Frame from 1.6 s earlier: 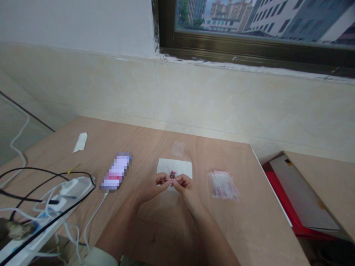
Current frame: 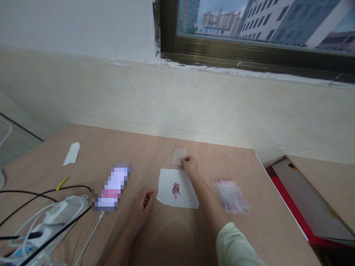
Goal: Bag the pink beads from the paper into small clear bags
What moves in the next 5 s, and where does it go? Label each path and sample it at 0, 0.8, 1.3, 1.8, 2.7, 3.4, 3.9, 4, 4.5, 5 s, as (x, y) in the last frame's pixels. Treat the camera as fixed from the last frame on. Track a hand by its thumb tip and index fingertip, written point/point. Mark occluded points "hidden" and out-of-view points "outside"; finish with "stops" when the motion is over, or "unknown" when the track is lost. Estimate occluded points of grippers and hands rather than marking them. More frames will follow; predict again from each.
small clear zip bag: hidden (229, 196) (205, 212) (175, 207) (173, 212) (167, 200) (163, 197) (163, 196) (164, 193) (167, 190)
left hand: (153, 197)/(153, 193) (154, 200)/(153, 195) (164, 208)/(166, 199) (171, 217)/(166, 220) (170, 220)/(168, 226) (156, 203)/(154, 203) (154, 199)/(152, 196) (154, 198)/(152, 195) (154, 192)/(153, 190) (159, 188)/(156, 186)
right hand: (182, 159)/(184, 161) (236, 199)/(237, 196) (218, 214)/(211, 211) (184, 213)/(187, 208) (178, 214)/(172, 215) (179, 198)/(178, 196) (175, 197)/(174, 198) stops

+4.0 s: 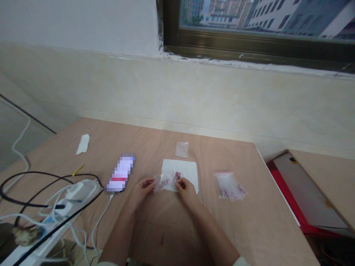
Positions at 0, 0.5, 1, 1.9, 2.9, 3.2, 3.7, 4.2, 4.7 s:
small clear zip bag: (165, 182) (166, 179) (168, 176) (170, 173) (172, 175) (172, 176) (172, 174) (170, 176) (172, 181)
left hand: (157, 183)/(156, 180) (157, 177)/(156, 176) (161, 174)/(159, 173) (164, 169)/(162, 168) (178, 177)/(175, 185) (177, 177)/(175, 182) (179, 177)/(174, 184) (178, 177)/(175, 183) (181, 184)/(183, 179)
right hand: (176, 183)/(176, 184) (178, 183)/(177, 186) (177, 183)/(177, 186) (179, 180)/(178, 184) (180, 180)/(178, 184) (179, 179)/(178, 183) (179, 179)/(178, 183) (179, 180)/(179, 183) (184, 178)/(183, 181)

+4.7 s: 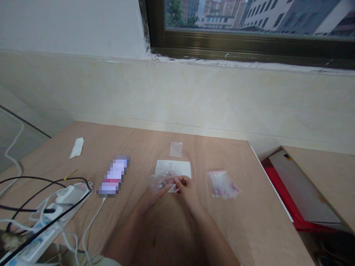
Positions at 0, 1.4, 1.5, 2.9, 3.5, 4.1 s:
small clear zip bag: (163, 182) (170, 186) (170, 186) (168, 181) (175, 148) (174, 149)
left hand: (171, 185)/(174, 179) (166, 179)/(165, 185) (166, 180)/(166, 185) (161, 175)/(162, 177) (152, 182)/(155, 183) (152, 183)/(155, 184)
right hand: (175, 179)/(174, 181) (178, 177)/(177, 181) (176, 178)/(176, 181) (172, 184)/(173, 186) (178, 147)/(179, 150) (207, 167)/(213, 162)

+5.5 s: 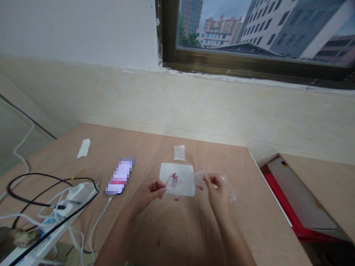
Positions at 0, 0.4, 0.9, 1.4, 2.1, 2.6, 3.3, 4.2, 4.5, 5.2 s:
small clear zip bag: (174, 188) (160, 185) (168, 188) (170, 189) (173, 185) (169, 182) (163, 183) (164, 180) (165, 180) (179, 183)
small clear zip bag: (201, 181) (220, 186) hidden hidden hidden hidden hidden hidden hidden hidden
left hand: (167, 190)/(164, 191) (163, 188)/(157, 191) (175, 194)/(167, 196) (166, 188)/(160, 193) (162, 186)/(166, 185) (159, 185)/(159, 190) (154, 185)/(152, 186) (157, 181)/(154, 181) (158, 183)/(156, 183) (172, 180)/(173, 182)
right hand: (208, 176)/(206, 180) (229, 187)/(228, 186) (172, 187)/(173, 194) (177, 190)/(180, 194) (178, 183)/(174, 186) (178, 179)/(178, 179) (173, 186)/(173, 188) (174, 185)/(174, 187) (176, 183)/(176, 186) (186, 181)/(185, 179)

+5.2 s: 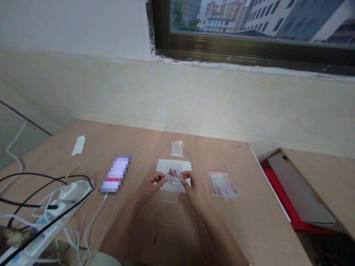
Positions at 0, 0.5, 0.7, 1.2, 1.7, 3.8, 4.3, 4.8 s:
small clear zip bag: (174, 183) (171, 184) (171, 187) (173, 190) (173, 185) (177, 149) stops
small clear zip bag: hidden hidden hidden hidden hidden (218, 183) (185, 187) (173, 196)
left hand: (167, 179)/(168, 181) (165, 180)/(166, 181) (166, 181)/(166, 183) (171, 184)/(172, 186) (166, 180)/(168, 183) (157, 185)/(157, 183) (161, 186)/(165, 182) (164, 197)/(163, 199)
right hand: (182, 179)/(181, 177) (178, 180)/(177, 182) (177, 181)/(177, 184) (174, 182)/(176, 186) (178, 180)/(181, 185) (231, 180)/(228, 177) (196, 187)/(193, 187) (181, 193)/(184, 190)

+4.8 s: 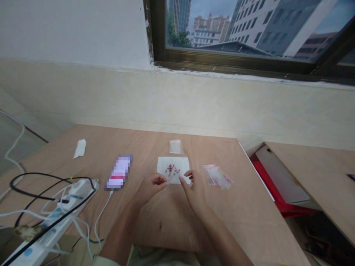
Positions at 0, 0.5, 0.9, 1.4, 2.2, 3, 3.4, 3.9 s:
small clear zip bag: (175, 181) (170, 181) (169, 176) (166, 174) (162, 172) (164, 170) stops
left hand: (167, 183)/(166, 185) (166, 179)/(164, 183) (167, 179)/(165, 184) (160, 175)/(160, 181) (154, 173)/(153, 175) (158, 166)/(155, 169) (160, 163)/(157, 166) (160, 163)/(159, 165)
right hand: (181, 178)/(184, 176) (177, 181)/(177, 185) (174, 178)/(171, 178) (174, 173)/(173, 172) (171, 175)/(171, 177) (172, 173)/(172, 176) stops

